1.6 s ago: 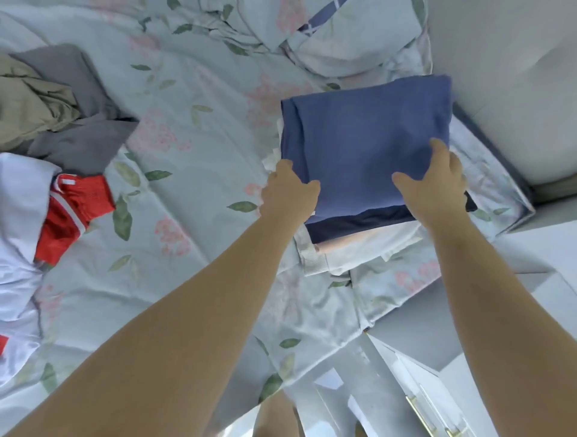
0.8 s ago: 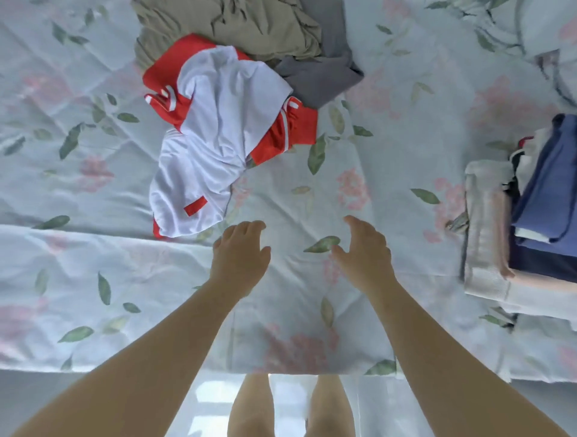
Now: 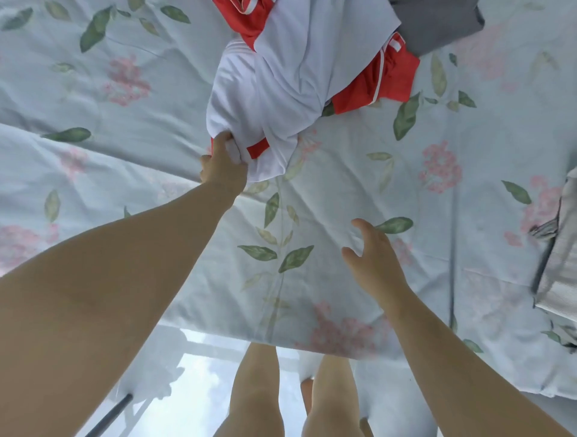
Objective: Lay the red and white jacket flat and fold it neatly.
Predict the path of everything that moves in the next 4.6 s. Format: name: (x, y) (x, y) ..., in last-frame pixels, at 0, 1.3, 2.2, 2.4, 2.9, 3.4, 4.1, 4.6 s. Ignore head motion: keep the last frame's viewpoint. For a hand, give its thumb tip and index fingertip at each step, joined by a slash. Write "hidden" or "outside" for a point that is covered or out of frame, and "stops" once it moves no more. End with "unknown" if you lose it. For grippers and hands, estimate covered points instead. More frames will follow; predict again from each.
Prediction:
red and white jacket: (298, 77) (317, 143) (360, 182) (364, 181) (374, 201) (386, 218) (401, 233) (403, 238)
left hand: (237, 160)/(230, 133) (263, 120)/(253, 118) (352, 154)/(353, 115) (369, 205)/(372, 192) (375, 181)/(384, 179) (427, 255)/(428, 263) (445, 166)/(476, 129) (463, 181)/(476, 150)
right hand: (346, 245)/(353, 216) (355, 250)/(338, 230) (461, 206)/(464, 198) (461, 178)/(458, 191) (463, 205)/(454, 203) (458, 214)/(462, 222) (520, 230)/(495, 232) (482, 265)/(476, 264)

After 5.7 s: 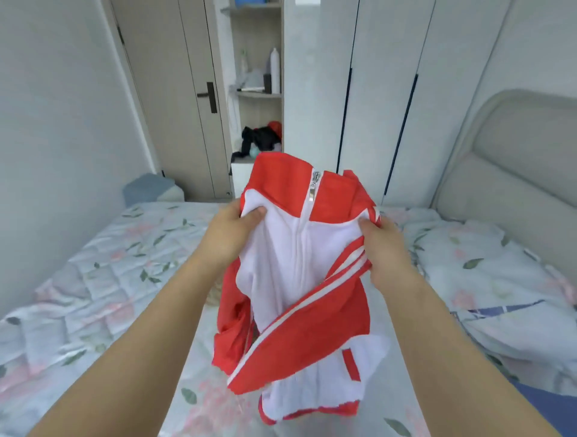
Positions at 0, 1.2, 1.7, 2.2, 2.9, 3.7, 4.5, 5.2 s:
red and white jacket: (302, 284) (295, 436) (296, 393) (290, 376) (289, 371) (286, 380) (288, 395) (288, 404)
left hand: (265, 205)/(270, 204) (236, 344)/(237, 345) (250, 295)/(252, 297) (239, 357)/(232, 342) (188, 351)/(190, 348) outside outside outside/(208, 427)
right hand: (360, 217)/(354, 221) (353, 354)/(367, 372) (347, 310)/(345, 311) (290, 374)/(299, 348) (262, 416)/(271, 401) outside outside outside/(294, 410)

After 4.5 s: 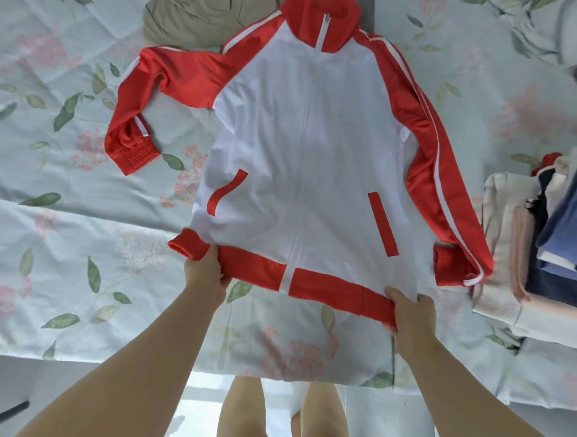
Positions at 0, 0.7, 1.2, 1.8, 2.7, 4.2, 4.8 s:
red and white jacket: (305, 167) (303, 178) (303, 156) (293, 148) (258, 137) (305, 177) (296, 178)
left hand: (219, 244)/(215, 242) (219, 215)/(203, 196) (142, 149)/(157, 161) (60, 57)/(62, 61) outside (388, 144)/(378, 127) (361, 172)/(359, 166)
right hand: (383, 289)/(394, 292) (302, 213)/(310, 185) (274, 191)/(285, 170) (271, 197)/(287, 173) (283, 159)/(306, 140) (465, 201)/(464, 206) (446, 232)/(467, 219)

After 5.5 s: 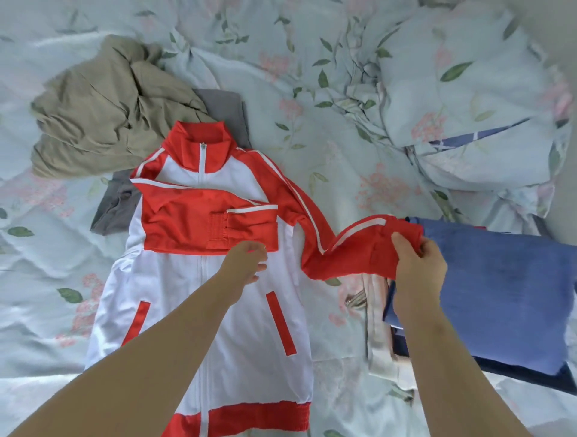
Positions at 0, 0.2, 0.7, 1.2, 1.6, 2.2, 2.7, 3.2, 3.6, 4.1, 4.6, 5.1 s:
red and white jacket: (206, 275) (202, 277) (163, 318) (182, 292) (204, 279) (197, 265) (200, 259) (206, 261) (204, 255) (201, 253) (207, 257) (206, 268)
left hand: (264, 252)/(266, 245) (261, 225)/(267, 219) (157, 196)/(164, 197) (95, 233)/(98, 236) (132, 273)/(121, 283) (81, 223)/(70, 225) (140, 218)/(145, 207) (136, 214)/(134, 212) (121, 211)/(113, 207) (174, 211)/(163, 196) (182, 228)/(183, 208) (205, 319)/(213, 301)
right hand: (397, 231)/(399, 234) (464, 161)/(470, 164) (315, 60)/(315, 68) (213, 234)/(215, 235) (243, 255)/(256, 244) (222, 249)/(232, 230) (255, 235)/(263, 221) (276, 216)/(285, 216) (268, 210)/(281, 188) (214, 207)/(219, 206) (269, 220)/(286, 203) (265, 316)/(263, 315)

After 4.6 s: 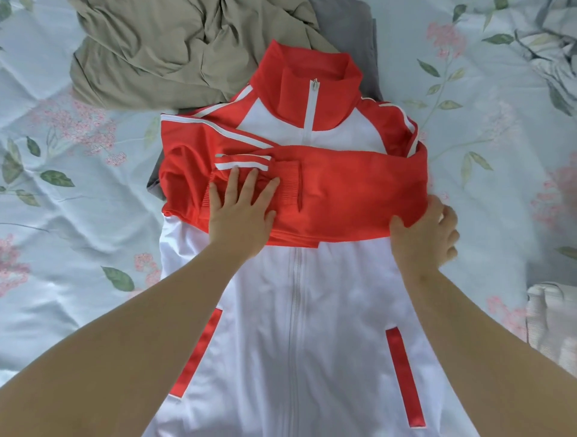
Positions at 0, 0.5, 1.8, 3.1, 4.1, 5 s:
red and white jacket: (299, 257) (299, 274) (296, 318) (308, 239) (299, 352) (298, 346)
left hand: (271, 210)/(273, 179) (293, 347)/(301, 318) (224, 407)/(228, 385) (288, 297)/(288, 240) outside/(251, 429) (255, 323)/(255, 274)
right hand: (398, 220)/(428, 197) (379, 362)/(375, 359) (374, 429)/(352, 395) (331, 300)/(338, 246) outside (384, 333)/(390, 305)

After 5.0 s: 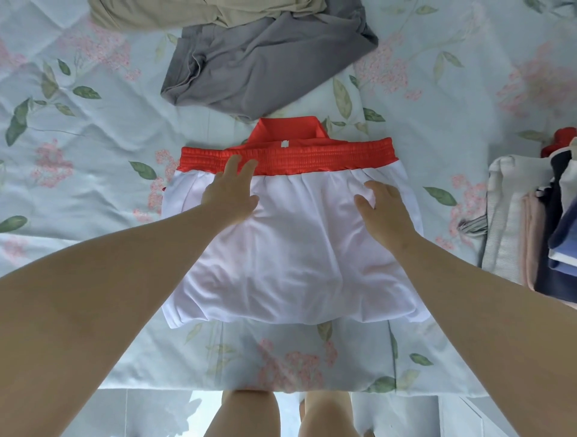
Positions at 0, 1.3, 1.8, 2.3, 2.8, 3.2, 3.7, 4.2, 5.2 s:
red and white jacket: (293, 234) (293, 234) (290, 221) (290, 231) (289, 240) (282, 147) (282, 298) (289, 296) (420, 239)
left hand: (255, 195)/(253, 158) (269, 169)/(264, 126) (294, 165)/(297, 110) (282, 178)/(280, 164) (241, 202)/(251, 188) (174, 141)/(171, 105) (215, 340)/(211, 346) (215, 328)/(193, 311) (414, 174)/(401, 140)
right hand: (358, 193)/(366, 179) (336, 205)/(357, 178) (321, 273)/(333, 299) (286, 281)/(297, 273) (360, 248)/(361, 243) (444, 76)/(427, 94) (348, 312)/(353, 326) (358, 296)/(364, 295) (457, 314)/(448, 310)

